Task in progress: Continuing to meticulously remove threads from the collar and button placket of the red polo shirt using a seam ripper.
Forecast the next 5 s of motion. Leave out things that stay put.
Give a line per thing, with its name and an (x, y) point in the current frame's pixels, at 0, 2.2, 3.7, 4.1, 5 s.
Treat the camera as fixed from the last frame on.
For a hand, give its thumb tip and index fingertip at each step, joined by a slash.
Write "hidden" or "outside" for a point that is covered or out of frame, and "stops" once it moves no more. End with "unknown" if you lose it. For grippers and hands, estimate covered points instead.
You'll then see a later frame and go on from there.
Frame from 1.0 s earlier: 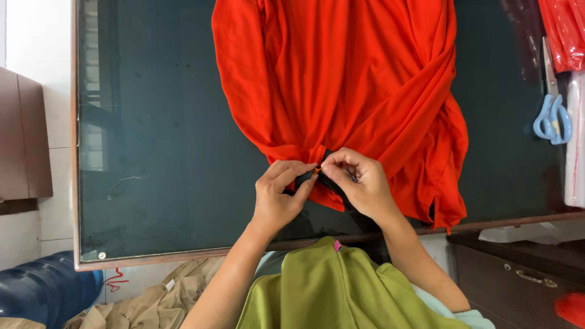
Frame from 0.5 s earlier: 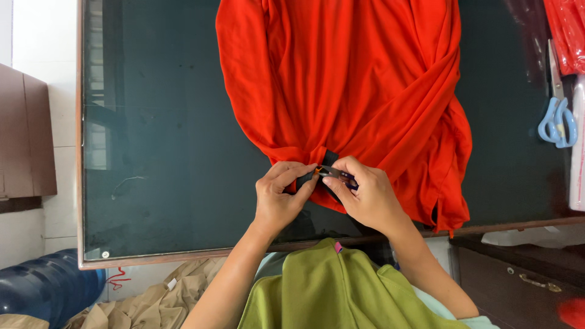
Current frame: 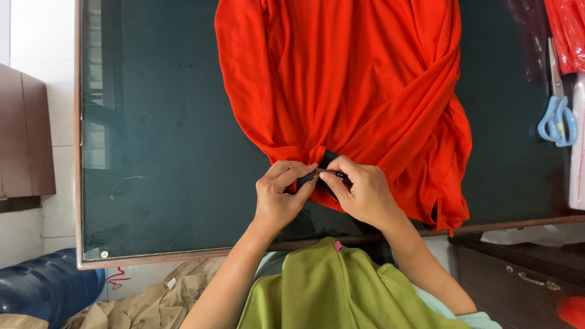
small dark thread snips: (338, 175) (393, 192) (398, 193) (380, 184) (385, 176)
right hand: (327, 179)/(332, 182) (374, 185)/(372, 191) (376, 182)/(373, 190) (356, 173)/(360, 189) (362, 167)/(361, 186)

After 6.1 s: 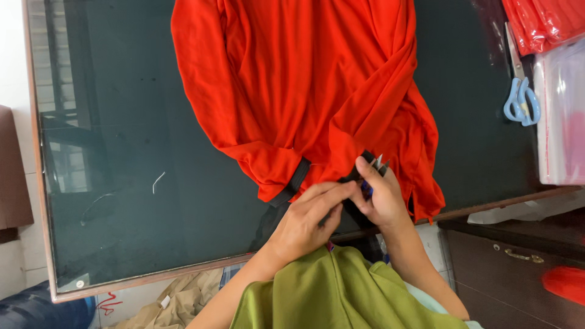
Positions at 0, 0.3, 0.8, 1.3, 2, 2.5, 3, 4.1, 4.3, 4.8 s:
red long-sleeved polo shirt: (302, 78) (303, 80) (303, 75) (303, 76) (304, 75) (304, 72) (306, 73) (324, 75) stops
small dark thread snips: (373, 174) (374, 177) (372, 185) (384, 178) (418, 172) (416, 175) (411, 176) (474, 176) (427, 173) (441, 179)
left hand: (341, 206)/(354, 191) (333, 201)/(339, 196) (339, 179)/(341, 181) (322, 175)/(323, 179) (41, 216)/(78, 226) unknown
right hand: (361, 166)/(351, 179) (369, 161)/(358, 190) (364, 170)/(356, 201) (374, 165)/(365, 195) (415, 161)/(413, 167) (412, 159)/(397, 181) (412, 159)/(382, 169) (463, 155)/(459, 149) (415, 154)/(411, 149) (428, 161)/(424, 156)

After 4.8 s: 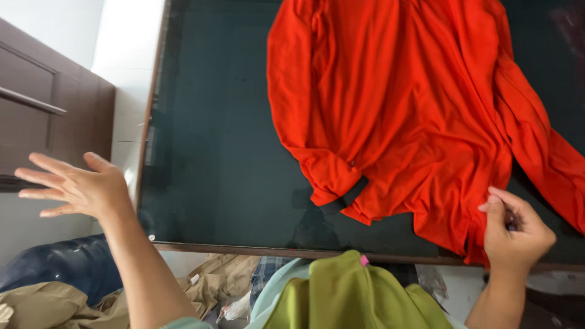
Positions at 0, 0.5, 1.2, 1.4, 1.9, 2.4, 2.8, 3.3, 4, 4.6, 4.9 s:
red long-sleeved polo shirt: (402, 96) (402, 96) (409, 92) (403, 88) (411, 86) (404, 80) (399, 84) (393, 87) (385, 88) stops
small dark thread snips: (510, 218) (541, 238) (459, 218) (484, 210) (526, 180) (571, 148) (413, 163) (410, 174) (333, 185) (361, 152) (376, 136)
left hand: (93, 161)/(43, 162) (92, 230)/(97, 221) (200, 162)/(198, 167) (141, 178)/(118, 175) (327, 175)/(320, 181) (313, 127)/(293, 122) (325, 198)/(324, 182) (274, 180)/(274, 172) (265, 167)/(281, 167) (253, 160)/(272, 168) (268, 157)/(275, 164)
right hand: (497, 198)/(493, 192) (516, 214)/(519, 210) (429, 213)/(433, 217) (459, 198)/(458, 206) outside (541, 137)/(552, 138) (403, 165)/(402, 158) (384, 174)/(385, 164) (314, 192)/(320, 178) (353, 168)/(348, 164) (354, 144)/(351, 144)

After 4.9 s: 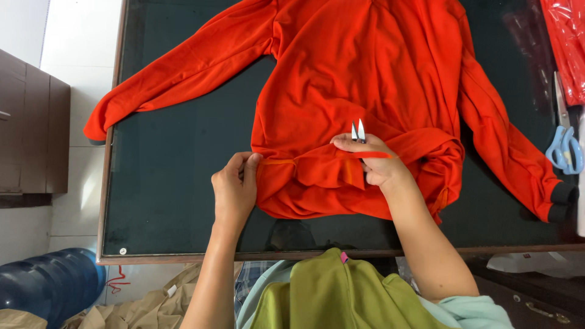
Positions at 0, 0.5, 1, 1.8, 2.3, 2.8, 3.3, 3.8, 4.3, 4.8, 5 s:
small dark thread snips: (358, 137) (361, 142) (283, 163) (276, 167) (277, 168) (254, 169) (249, 164) (249, 165) (249, 166) (290, 156) (290, 154)
left hand: (251, 162)/(258, 168) (266, 181)/(255, 157) (252, 166)/(251, 158) (251, 168)/(246, 161) (238, 165)/(243, 167) (235, 164)/(239, 168) (237, 166)/(241, 173) (236, 167)/(242, 176) (235, 167)/(241, 176) (73, 221)/(102, 225) (76, 225)/(46, 230)
right hand: (337, 146)/(334, 146) (333, 159)/(339, 140) (270, 175)/(269, 171) (266, 177)/(273, 174) (267, 177)/(273, 173) (254, 179)/(259, 173) (251, 174)/(259, 173) (253, 175)/(259, 171) (252, 175)/(258, 174) (272, 156)/(286, 165) (276, 153)/(285, 167)

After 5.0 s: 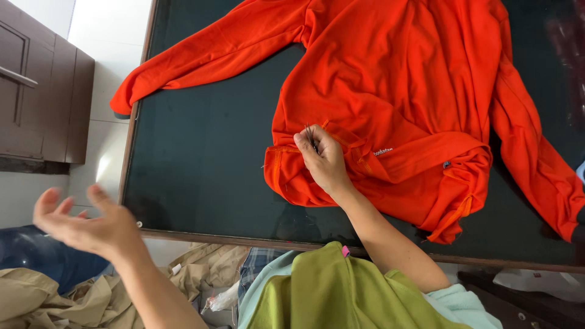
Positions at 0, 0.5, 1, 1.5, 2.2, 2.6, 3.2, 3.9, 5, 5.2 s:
red long-sleeved polo shirt: (391, 93) (391, 93) (391, 93) (399, 98) (432, 96) (397, 87) (386, 92) (390, 90) stops
small dark thread snips: (313, 143) (314, 143) (429, 186) (541, 227) (493, 173) (429, 195) (469, 187) (367, 184) (316, 156) (317, 155)
left hand: (98, 192)/(70, 193) (241, 173)/(253, 172) (134, 171)/(143, 173) (382, 186)/(388, 170) (375, 171)/(370, 114) (311, 150)/(317, 142) (314, 172)/(302, 183) (329, 152)/(329, 149) (305, 147)/(306, 154) (307, 148)/(309, 154)
right hand: (298, 141)/(306, 155) (300, 141)/(306, 156) (304, 158)/(297, 176) (509, 211)/(513, 210) (435, 185)/(439, 180) (401, 203)/(412, 179) (449, 185)/(452, 191) (348, 178)/(345, 174) (312, 168)/(322, 172) (313, 165)/(322, 172)

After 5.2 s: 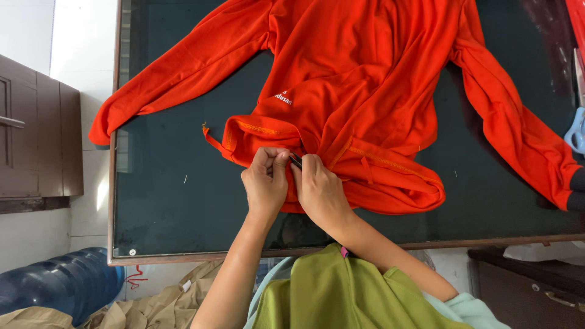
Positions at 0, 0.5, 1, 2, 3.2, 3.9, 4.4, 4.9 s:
small dark thread snips: (296, 161) (299, 161) (305, 197) (376, 177) (319, 174) (306, 170) (307, 171) (330, 173)
left hand: (284, 156)/(287, 161) (284, 157)/(288, 166) (206, 160)/(228, 166) (308, 167)/(306, 160) (291, 162)/(296, 170) (289, 165)/(295, 171) (290, 164)/(294, 171) (252, 163)/(258, 168)
right hand: (294, 172)/(305, 177) (295, 171)/(306, 179) (295, 201)/(307, 204) (359, 173)/(356, 180) (308, 184)/(317, 186) (304, 179)/(314, 184) (304, 180)/(314, 185) (324, 182)/(328, 190)

